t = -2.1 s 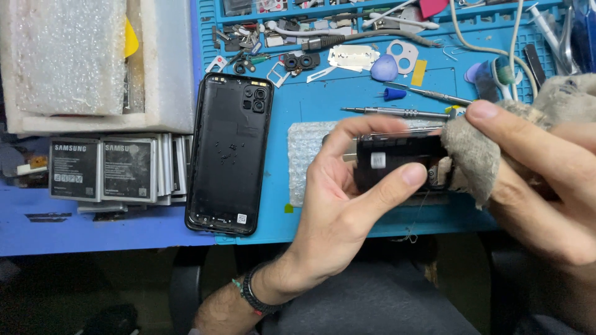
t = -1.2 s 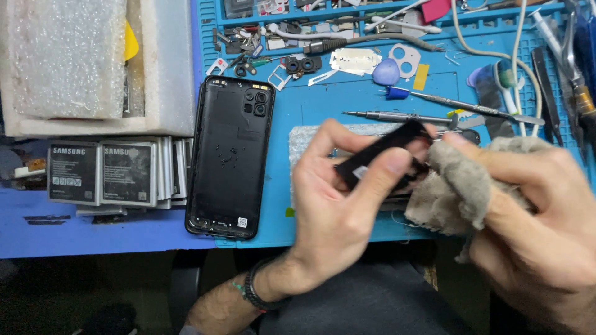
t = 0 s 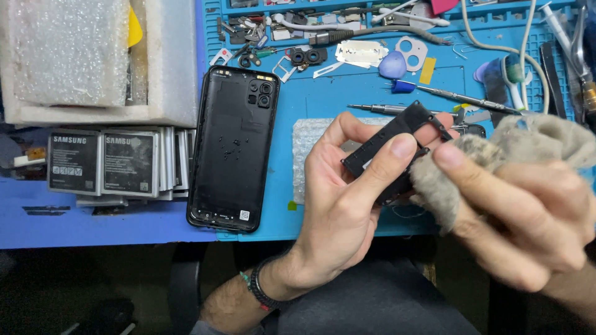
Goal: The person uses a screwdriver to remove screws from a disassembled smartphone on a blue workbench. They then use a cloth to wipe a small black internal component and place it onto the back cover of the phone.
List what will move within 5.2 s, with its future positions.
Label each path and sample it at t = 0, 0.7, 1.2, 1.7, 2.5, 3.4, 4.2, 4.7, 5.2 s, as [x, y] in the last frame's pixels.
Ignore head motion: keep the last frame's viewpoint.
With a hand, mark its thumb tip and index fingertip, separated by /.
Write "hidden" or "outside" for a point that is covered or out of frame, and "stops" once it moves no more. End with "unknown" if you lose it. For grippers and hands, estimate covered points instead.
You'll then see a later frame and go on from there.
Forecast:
black plastic internal phone cover: [396, 152] [401, 158] [410, 160] [395, 145] [405, 139] [405, 148] [409, 125] [407, 121] [404, 130]
dirty beige cloth: [498, 156] [513, 147] [515, 173] [502, 143] [491, 142] [495, 139] [497, 144] [486, 155] [495, 135]
left hand: [404, 143]/[384, 147] [415, 149]/[389, 154] [427, 155]/[400, 160] [405, 148]/[398, 137] [403, 141]/[406, 126] [392, 144]/[404, 125] [387, 137]/[394, 120] stops
right hand: [467, 190]/[460, 189] [470, 197]/[459, 179] [466, 217]/[468, 180] [450, 141]/[429, 139] [455, 143]/[431, 140] [446, 144]/[424, 143] [447, 164]/[423, 162] [429, 179]/[408, 164] [450, 181]/[418, 152]

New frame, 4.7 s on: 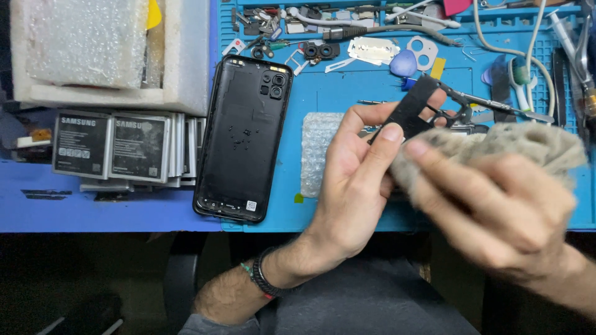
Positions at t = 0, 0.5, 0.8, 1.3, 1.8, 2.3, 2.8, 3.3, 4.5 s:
black plastic internal phone cover: [417, 114] [413, 123] [418, 115] [439, 117] [436, 111] [469, 112] [465, 139] [548, 152] [482, 157]
dirty beige cloth: [494, 149] [504, 130] [501, 140] [509, 149] [514, 145] [544, 154] [554, 171] [566, 208] [593, 151]
left hand: [396, 130]/[404, 116] [397, 130]/[403, 116] [400, 132]/[406, 119] [410, 127]/[442, 91] [401, 122]/[438, 88] [433, 126]/[465, 87] [429, 129]/[457, 93] [496, 150]/[538, 133] [494, 154]/[509, 150]
right hand: [437, 172]/[416, 158] [458, 174]/[426, 145] [442, 192]/[416, 169] [460, 193]/[448, 182] [460, 195]/[442, 180] [490, 191]/[471, 184] [547, 164]/[575, 121] [588, 169]/[577, 165] [554, 202]/[529, 154]

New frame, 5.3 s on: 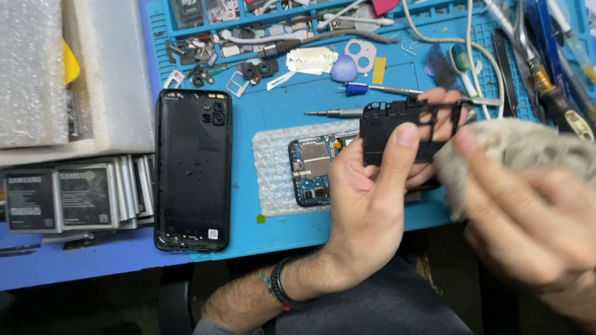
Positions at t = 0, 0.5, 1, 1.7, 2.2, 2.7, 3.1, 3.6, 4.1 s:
black plastic internal phone cover: [410, 132] [427, 150] [405, 152] [390, 154] [391, 158] [408, 147] [407, 176] [400, 180] [413, 172]
dirty beige cloth: [514, 151] [521, 178] [497, 141] [481, 129] [482, 126] [482, 137] [503, 137] [486, 137] [485, 121]
left hand: [409, 129]/[440, 111] [431, 150]/[444, 121] [428, 166]/[444, 125] [426, 178]/[441, 126] [422, 196]/[444, 141] [410, 167]/[406, 118] [421, 185]/[437, 162] [420, 179]/[436, 150] [417, 179]/[429, 156]
right hand: [491, 186]/[451, 154] [526, 212]/[515, 160] [468, 204]/[426, 141] [447, 193]/[400, 146] [444, 207]/[399, 159] [472, 163]/[432, 125] [509, 206]/[451, 152] [475, 182]/[427, 140] [523, 151]/[463, 105]

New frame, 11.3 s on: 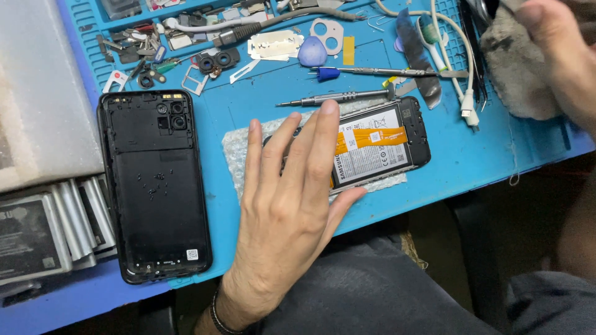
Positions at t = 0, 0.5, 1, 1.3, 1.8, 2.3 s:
dirty beige cloth: [517, 70] [492, 90] stops
thin metal pry tool: [396, 72] [387, 71] [517, 85] [491, 153] [460, 186] [459, 183]
left hand: [365, 187]/[333, 114] [357, 194]/[335, 129] [353, 193]/[344, 127] [365, 161]/[370, 157] [382, 187]/[384, 176] [378, 185]/[381, 175]
right hand: [523, 30]/[519, 13] [406, 66]/[403, 57] [552, 98]/[499, 86] [493, 147]/[475, 152] [461, 190]/[443, 188] [466, 182]/[454, 188]

